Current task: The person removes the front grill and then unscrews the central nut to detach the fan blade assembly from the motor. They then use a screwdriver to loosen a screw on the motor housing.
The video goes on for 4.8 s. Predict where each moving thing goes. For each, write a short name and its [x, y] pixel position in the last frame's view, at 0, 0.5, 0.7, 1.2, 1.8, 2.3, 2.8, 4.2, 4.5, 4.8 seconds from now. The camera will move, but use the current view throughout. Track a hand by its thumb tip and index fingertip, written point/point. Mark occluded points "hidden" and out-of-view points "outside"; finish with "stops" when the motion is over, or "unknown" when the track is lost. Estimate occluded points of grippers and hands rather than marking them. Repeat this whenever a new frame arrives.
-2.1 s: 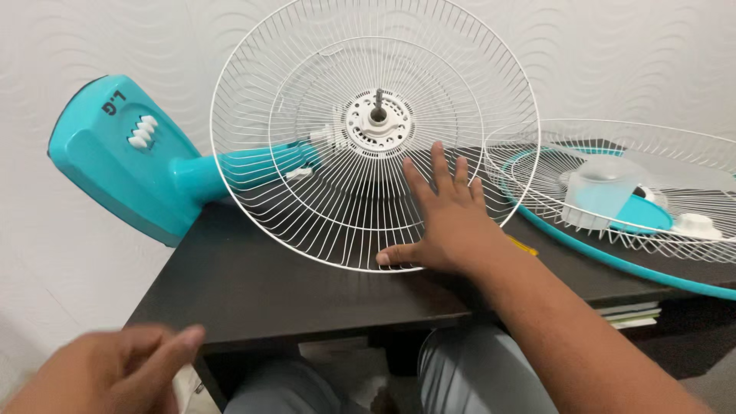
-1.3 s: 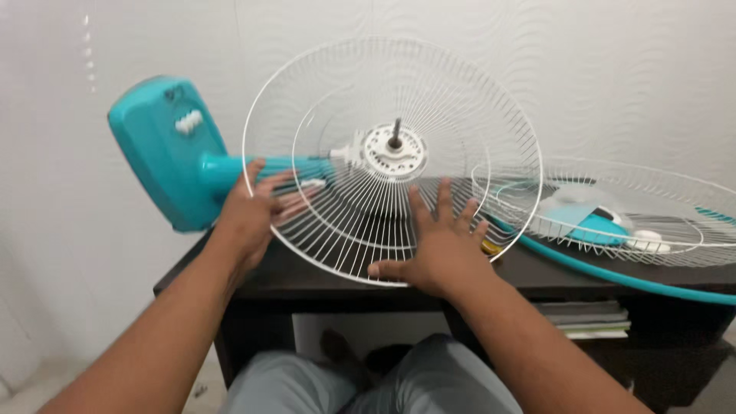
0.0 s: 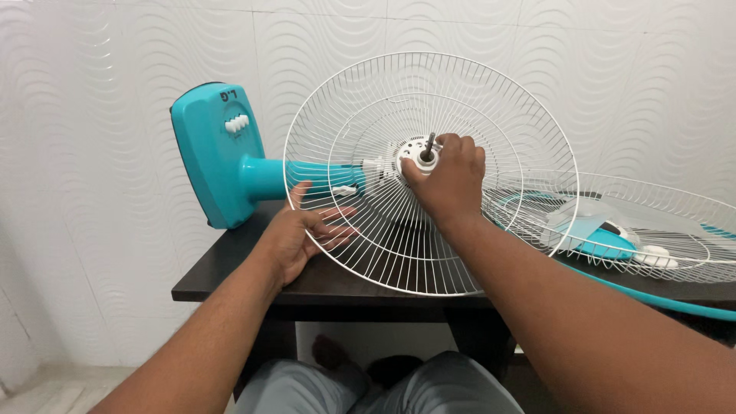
teal table fan with white rear grille: [375, 168] [378, 160] [373, 157] [376, 151] stops
white plastic lock nut: [427, 159] [431, 152] [428, 147] [428, 139] stops
left hand: [322, 227]/[302, 184] [322, 224]/[307, 175] [318, 224]/[301, 172] [320, 220]/[309, 168] stops
right hand: [406, 165]/[438, 148] [412, 165]/[436, 140] [420, 164]/[432, 134] [441, 149]/[426, 127] [415, 155]/[432, 128] [408, 142]/[442, 129] [433, 163]/[440, 129] [413, 136]/[445, 130] [415, 144]/[439, 127] [428, 155]/[438, 132]

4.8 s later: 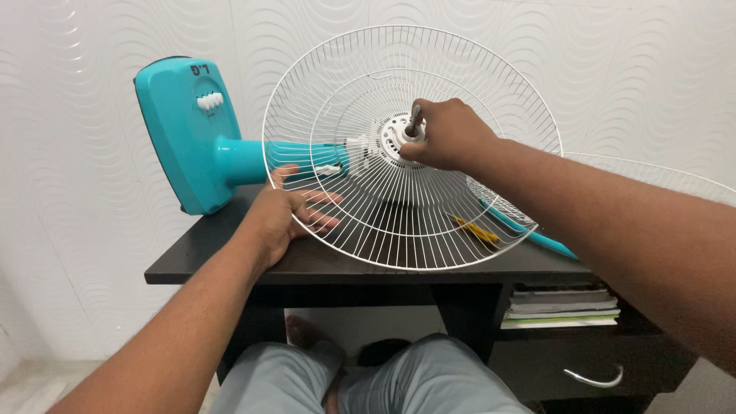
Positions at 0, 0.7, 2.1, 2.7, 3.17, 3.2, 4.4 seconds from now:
right hand: [407, 151]/[416, 130] [413, 155]/[403, 126] [391, 136]/[417, 132] [404, 151]/[404, 120] [414, 157]/[389, 135] [414, 157]/[388, 136] [391, 138]/[413, 134]

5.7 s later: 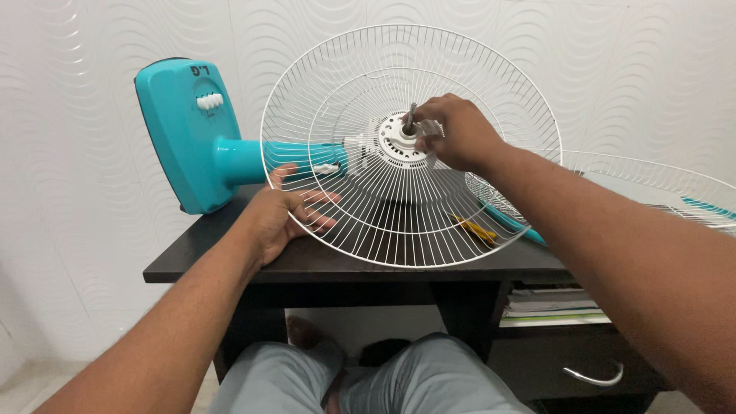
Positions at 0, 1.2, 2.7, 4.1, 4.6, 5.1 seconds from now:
right hand: [415, 147]/[411, 121] [440, 138]/[440, 118] [391, 135]/[435, 131] [393, 143]/[427, 131] [436, 122]/[431, 135] [431, 139]/[434, 129]

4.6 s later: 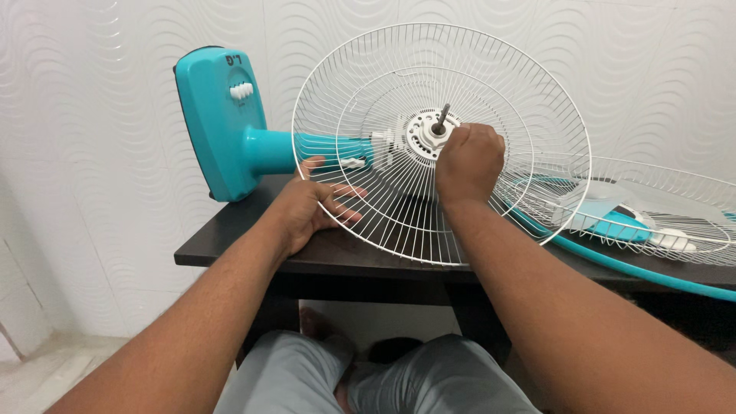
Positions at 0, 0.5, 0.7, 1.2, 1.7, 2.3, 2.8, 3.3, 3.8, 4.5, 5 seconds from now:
right hand: [465, 123]/[459, 136] [458, 140]/[462, 130] [440, 140]/[459, 135] [417, 140]/[455, 128] [451, 143]/[466, 118] [416, 135]/[451, 131] [456, 133]/[478, 96] [419, 128]/[466, 128] [436, 145]/[458, 115] [422, 135]/[458, 129] [423, 139]/[459, 112]

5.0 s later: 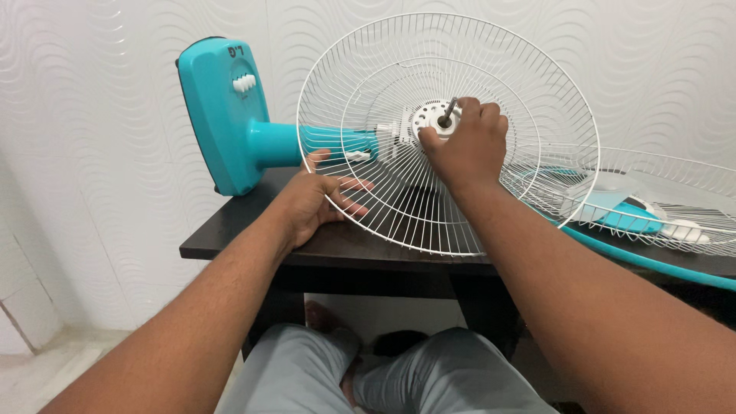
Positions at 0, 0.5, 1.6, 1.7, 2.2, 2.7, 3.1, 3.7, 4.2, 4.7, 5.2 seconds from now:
left hand: [339, 194]/[320, 151] [342, 192]/[322, 151] [250, 157]/[217, 149] [247, 158]/[212, 149] [237, 163]/[202, 149] [240, 165]/[200, 152] [242, 167]/[202, 154] stops
right hand: [427, 133]/[464, 104] [460, 133]/[461, 116] [436, 136]/[456, 118] [427, 131]/[456, 116] [413, 124]/[451, 112] [418, 130]/[442, 115] [429, 138]/[458, 96] [421, 125]/[449, 119] [461, 121]/[466, 119] [426, 124]/[453, 130] [439, 134]/[459, 107]

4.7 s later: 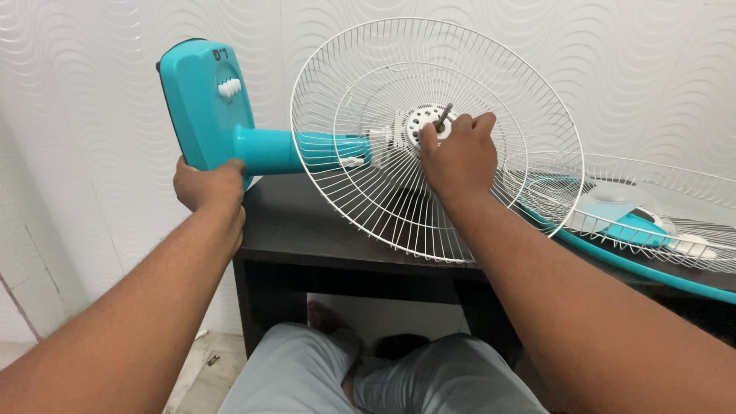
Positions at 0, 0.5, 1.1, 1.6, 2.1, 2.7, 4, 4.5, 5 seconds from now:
right hand: [428, 128]/[456, 134] [441, 138]/[462, 111] [459, 131]/[464, 133] [418, 138]/[463, 132] [438, 136]/[457, 132] [420, 139]/[460, 135] [445, 139]/[436, 102] [434, 147]/[425, 125] [419, 132]/[453, 126]

